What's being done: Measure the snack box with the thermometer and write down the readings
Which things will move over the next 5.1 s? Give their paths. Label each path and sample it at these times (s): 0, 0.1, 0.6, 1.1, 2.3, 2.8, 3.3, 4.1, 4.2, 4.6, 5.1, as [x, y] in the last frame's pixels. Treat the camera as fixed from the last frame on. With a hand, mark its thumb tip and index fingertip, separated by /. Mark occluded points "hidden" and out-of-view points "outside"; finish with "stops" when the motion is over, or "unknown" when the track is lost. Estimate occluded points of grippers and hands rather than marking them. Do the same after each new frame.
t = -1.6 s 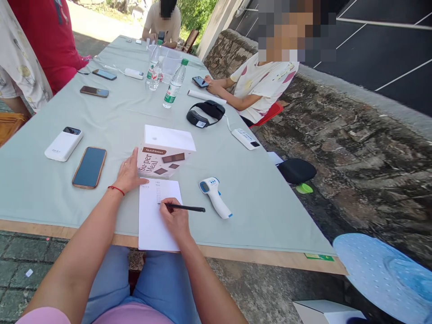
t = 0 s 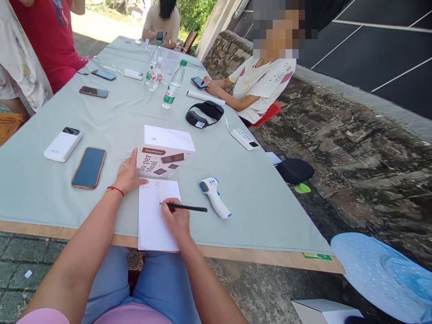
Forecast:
white and brown snack box: [165, 153] [165, 153] [165, 153] [165, 153] [165, 153] [165, 153] [163, 149] [162, 148] [162, 148] [162, 146] [158, 142]
black pen: [184, 207] [184, 207] [184, 207] [186, 207] [185, 193] [195, 190] stops
white and blue infrared thermometer: [213, 196] [213, 196] [213, 196] [213, 196] [213, 196] [210, 191] [201, 172] [184, 174] [184, 175] [176, 174] [177, 165]
left hand: [146, 182]/[137, 145] [146, 182]/[137, 145] [146, 182]/[138, 146] [146, 182]/[137, 145] [145, 182]/[137, 145] [145, 181]/[137, 146] [145, 166]/[133, 147] [142, 162]/[138, 153] [142, 162]/[139, 153] [141, 162]/[140, 154] [138, 157]/[133, 150]
right hand: [164, 204]/[163, 205] [164, 204]/[163, 205] [165, 204]/[163, 205] [166, 203]/[165, 205] [188, 200]/[190, 196] [208, 199]/[213, 193] [182, 178]/[185, 173] [169, 178]/[161, 177] [169, 179]/[161, 176] [160, 180]/[156, 179] [159, 173]/[157, 184]

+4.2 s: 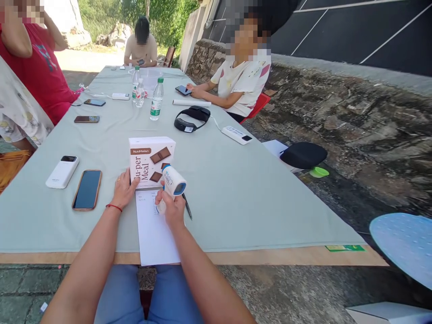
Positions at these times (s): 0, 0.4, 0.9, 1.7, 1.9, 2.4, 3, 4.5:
white and brown snack box: [151, 163] [151, 162] [147, 159] [141, 160] stops
white and blue infrared thermometer: [171, 186] [164, 187] [163, 179] [154, 168] [154, 171] [155, 170] [152, 170] [151, 169]
right hand: [162, 191]/[156, 189] [155, 193]/[152, 193] [153, 187]/[153, 198] [146, 175]/[144, 182] [145, 178]/[145, 187] [147, 177]/[145, 184] [144, 176]/[145, 182] [144, 175]/[144, 181]

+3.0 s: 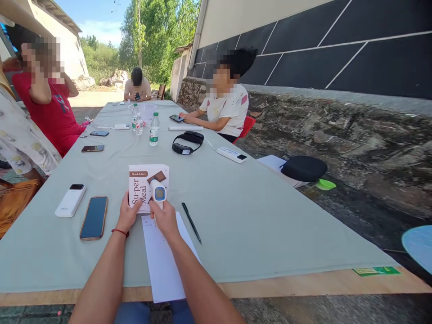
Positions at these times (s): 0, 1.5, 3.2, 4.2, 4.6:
white and brown snack box: [147, 186] [147, 186] hidden [153, 187] [156, 190]
white and blue infrared thermometer: [159, 195] [158, 195] [179, 232] [210, 211] [213, 217]
right hand: [151, 201]/[152, 206] [150, 200]/[151, 206] [164, 246]/[157, 245] [209, 217]/[213, 209] [194, 227]/[195, 229]

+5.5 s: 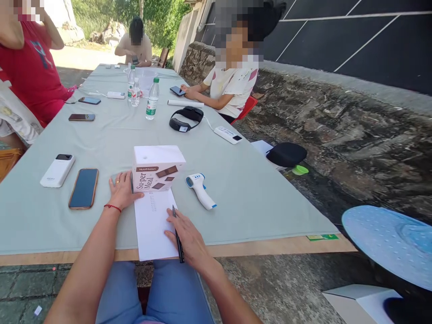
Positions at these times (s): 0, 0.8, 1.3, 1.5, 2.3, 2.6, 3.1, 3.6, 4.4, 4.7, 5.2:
white and brown snack box: [158, 168] [154, 159] stops
black pen: [178, 235] [176, 200] [172, 196] [171, 197] stops
white paper notepad: [157, 224] [152, 209] stops
left hand: [141, 195]/[133, 172] [141, 182]/[130, 159] [140, 181]/[130, 163] [139, 180]/[129, 164] [137, 184]/[130, 166] stops
right hand: [169, 227]/[166, 220] [164, 192]/[158, 190] [158, 198]/[159, 200] stops

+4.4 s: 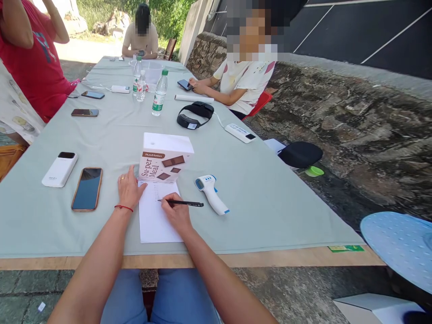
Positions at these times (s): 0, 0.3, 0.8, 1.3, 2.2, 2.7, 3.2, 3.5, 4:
white and brown snack box: [165, 158] [165, 158] [165, 158] [165, 158] [165, 158] [164, 159] [155, 154] [136, 153] [152, 160]
black pen: [181, 202] [178, 202] [178, 203] [180, 203] [183, 202] [197, 191] [193, 183] [170, 195] [170, 195]
white and blue infrared thermometer: [211, 194] [211, 194] [211, 194] [211, 194] [211, 194] [211, 194] [211, 194] [211, 194] [205, 187]
left hand: [143, 184]/[135, 165] [142, 185]/[134, 166] [142, 184]/[135, 165] [143, 185]/[135, 166] [142, 185]/[135, 166] [146, 176]/[135, 153] [143, 171]/[134, 160] [125, 168]/[116, 160] [136, 172]/[133, 165]
right hand: [162, 200]/[163, 203] [161, 201]/[163, 203] [162, 201]/[163, 203] [163, 200]/[164, 203] [167, 200]/[168, 203] [176, 190]/[174, 189] [176, 190]/[177, 181] [175, 190]/[174, 180] [203, 195]/[205, 189]

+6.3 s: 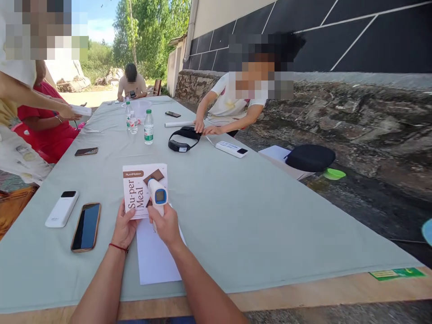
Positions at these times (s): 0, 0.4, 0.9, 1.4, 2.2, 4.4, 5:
white and blue infrared thermometer: [158, 198] [158, 198] [159, 200] [159, 200] [160, 200] [153, 231] [210, 225]
right hand: [149, 206]/[149, 207] [150, 207]/[150, 207] [150, 207]/[150, 211] [151, 208]/[150, 207] [151, 209]/[151, 214] [143, 248]/[149, 249] [211, 231]/[214, 231]

